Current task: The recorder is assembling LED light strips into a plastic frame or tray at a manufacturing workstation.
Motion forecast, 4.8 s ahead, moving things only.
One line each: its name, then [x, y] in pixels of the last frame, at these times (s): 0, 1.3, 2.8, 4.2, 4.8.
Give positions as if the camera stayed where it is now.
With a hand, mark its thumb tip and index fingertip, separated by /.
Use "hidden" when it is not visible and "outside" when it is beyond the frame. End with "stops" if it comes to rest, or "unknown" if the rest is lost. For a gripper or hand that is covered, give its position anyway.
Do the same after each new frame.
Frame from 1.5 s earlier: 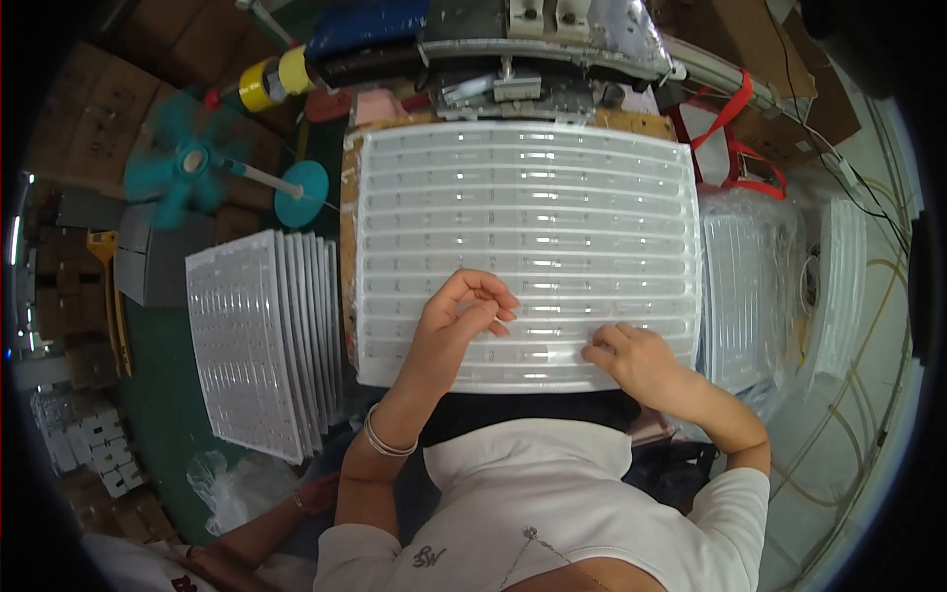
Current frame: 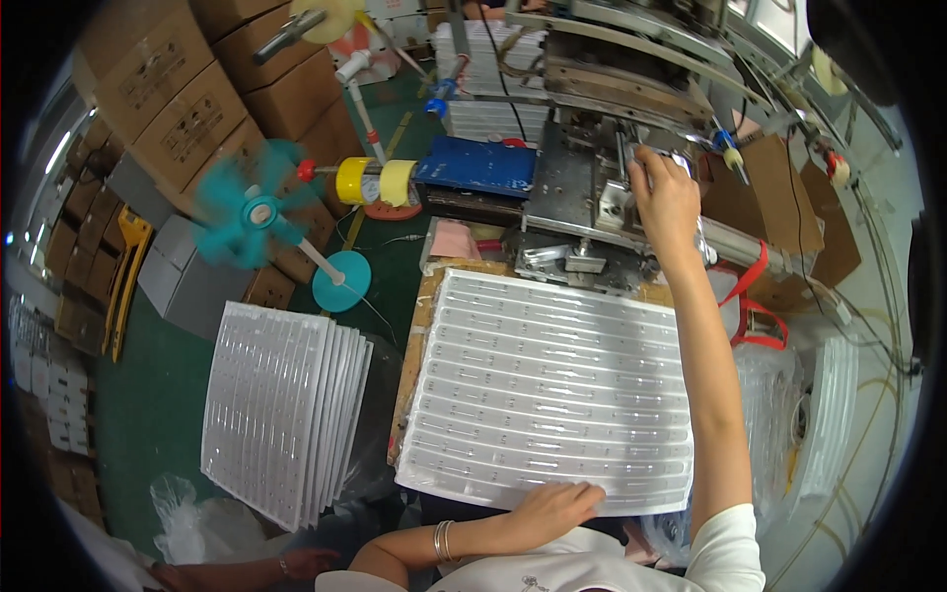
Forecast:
left hand: [592, 514]/[594, 497] [581, 503]/[593, 492] [628, 215]/[628, 185] [584, 497]/[597, 486] [562, 434]/[569, 418]
right hand: [632, 170]/[638, 157] [640, 485]/[632, 471] [651, 199]/[663, 179] [675, 448]/[675, 425] [701, 388]/[697, 381]

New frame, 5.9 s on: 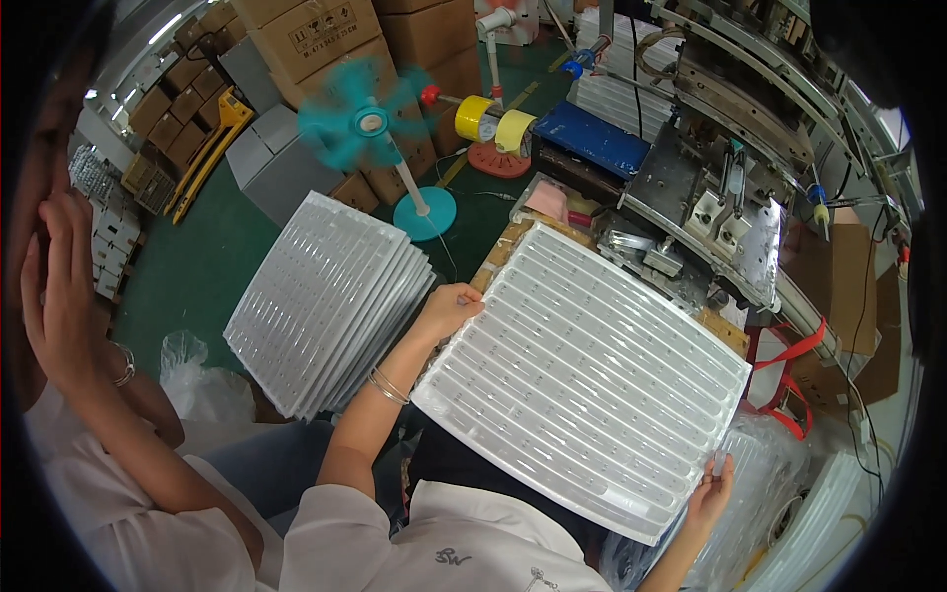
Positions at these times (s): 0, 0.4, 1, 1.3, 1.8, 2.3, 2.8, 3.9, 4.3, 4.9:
small clear plastic tube: hidden hidden hidden hidden hidden hidden hidden [774, 407] [785, 247] [733, 175]
small clear plastic tube: [735, 178] [735, 178] [735, 178] [735, 178] [735, 178] [735, 178] [735, 178] [735, 178] [731, 181] [624, 446]
left hand: [482, 308]/[478, 303] [480, 301]/[477, 297] [479, 302]/[475, 298] [483, 305]/[479, 301] [483, 306]/[478, 302] [484, 306]/[477, 303] [483, 306]/[477, 303] [669, 265]/[674, 222] [738, 220]/[735, 194] [611, 455]/[622, 432]
right hand: [728, 466]/[726, 455] [721, 466]/[722, 451] [728, 461]/[728, 448] [730, 463]/[729, 451] [731, 460]/[731, 449] [731, 460]/[729, 449] [730, 460]/[730, 448] [772, 415]/[778, 405] [772, 266]/[784, 254] [737, 190]/[756, 183]

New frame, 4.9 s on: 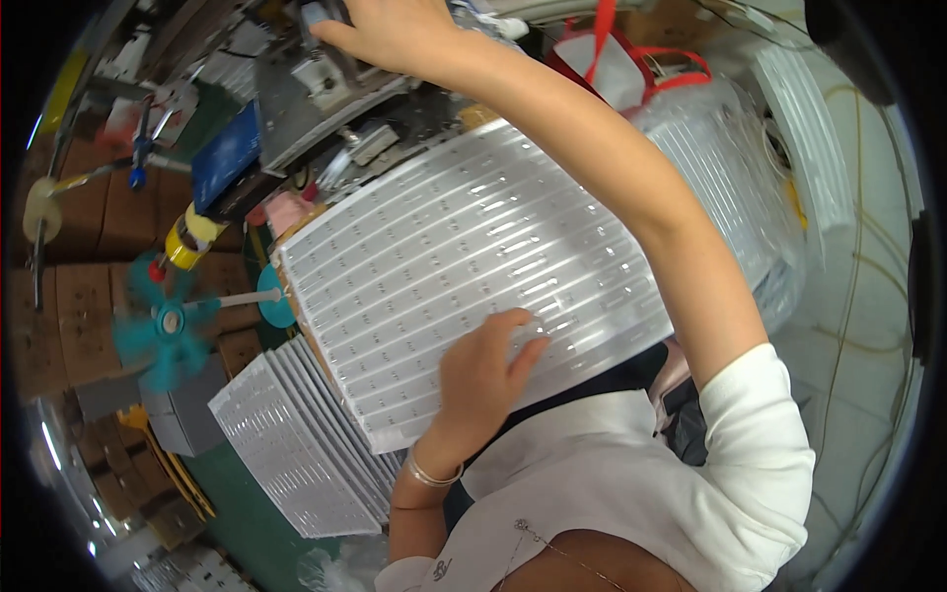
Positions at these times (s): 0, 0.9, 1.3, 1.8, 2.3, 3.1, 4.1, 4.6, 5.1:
small clear plastic tube: [315, 18] hidden hidden [302, 30] [323, 19] [461, 207] [406, 388] [407, 435] [399, 440]
small clear plastic tube: hidden hidden hidden [666, 186] outside [578, 64] hidden hidden hidden
left hand: [534, 339]/[516, 313] [640, 340]/[647, 323] [621, 329]/[625, 311] [526, 261]/[510, 222] [367, 27]/[347, 13] [463, 236]/[429, 195] [414, 369]/[406, 354] [411, 427]/[408, 427] [406, 423]/[396, 421]
right hand: [328, 23]/outside [668, 291]/[661, 277] [669, 237]/[666, 223] [647, 191]/[642, 172] [438, 11]/outside [555, 67]/[553, 46] [672, 215]/[664, 201] [647, 206]/[637, 194] [617, 234]/[606, 222]

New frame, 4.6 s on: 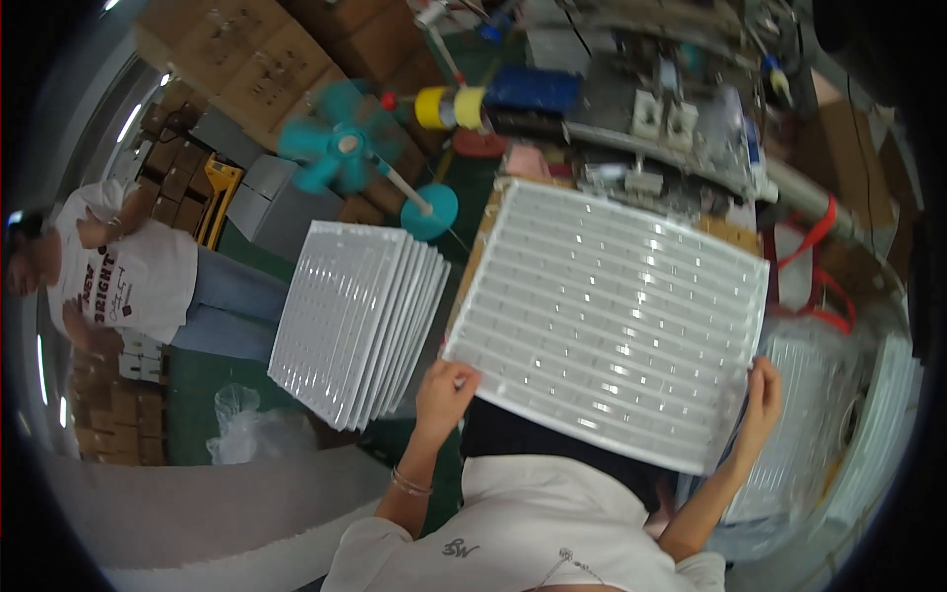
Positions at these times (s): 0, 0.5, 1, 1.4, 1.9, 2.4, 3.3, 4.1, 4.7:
small clear plastic tube: [460, 380] [476, 372] hidden hidden hidden [573, 326] [600, 157] [442, 313] [435, 322]
small clear plastic tube: hidden hidden [592, 387] [586, 382] [596, 389] [640, 356] [690, 74] hidden hidden
left hand: [472, 377]/[467, 376] [497, 365]/[490, 357] [589, 405]/[586, 398] [584, 397]/[581, 391] [594, 402]/[590, 394] [588, 338]/[590, 311] [587, 176]/[589, 150] [418, 307]/[438, 297] [415, 316]/[432, 305]
right hand: [758, 373]/[757, 361] [735, 368]/[733, 356] [614, 400]/[614, 380] [605, 394]/[605, 379] [612, 397]/[610, 382] [655, 370]/[656, 357] [688, 90]/[696, 78] [642, 310]/[644, 294] [538, 412]/[523, 393]

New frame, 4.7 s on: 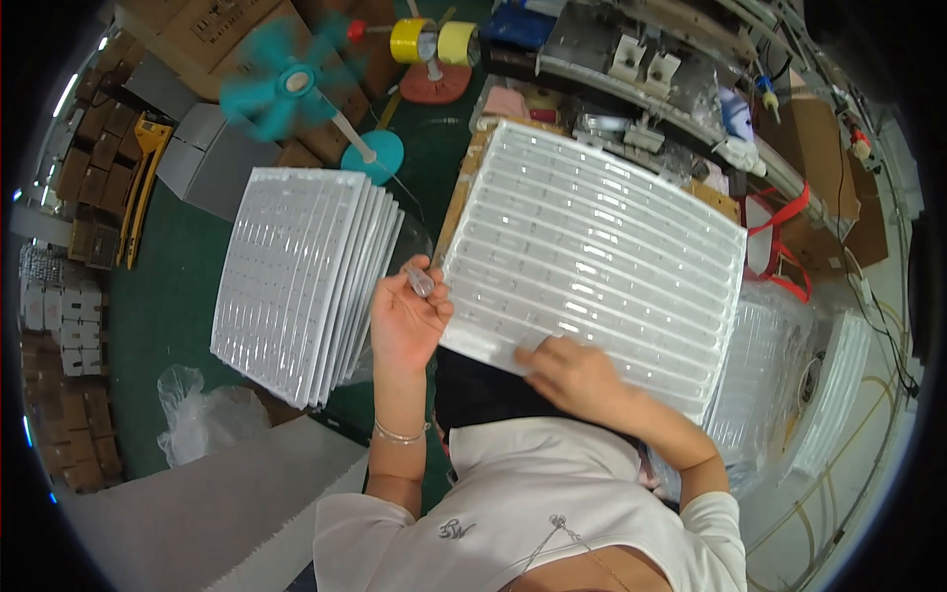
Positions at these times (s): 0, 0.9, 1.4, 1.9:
small clear plastic tube: [420, 281] [455, 277] hidden hidden
small clear plastic tube: hidden hidden [699, 225] [723, 86]
left hand: [399, 275]/[420, 262] [463, 281]/[475, 262] [649, 141]/[665, 113] [690, 100]/[692, 82]
right hand: [537, 374]/[524, 355] [516, 366]/[507, 357] [697, 243]/[706, 226] [718, 93]/[726, 80]

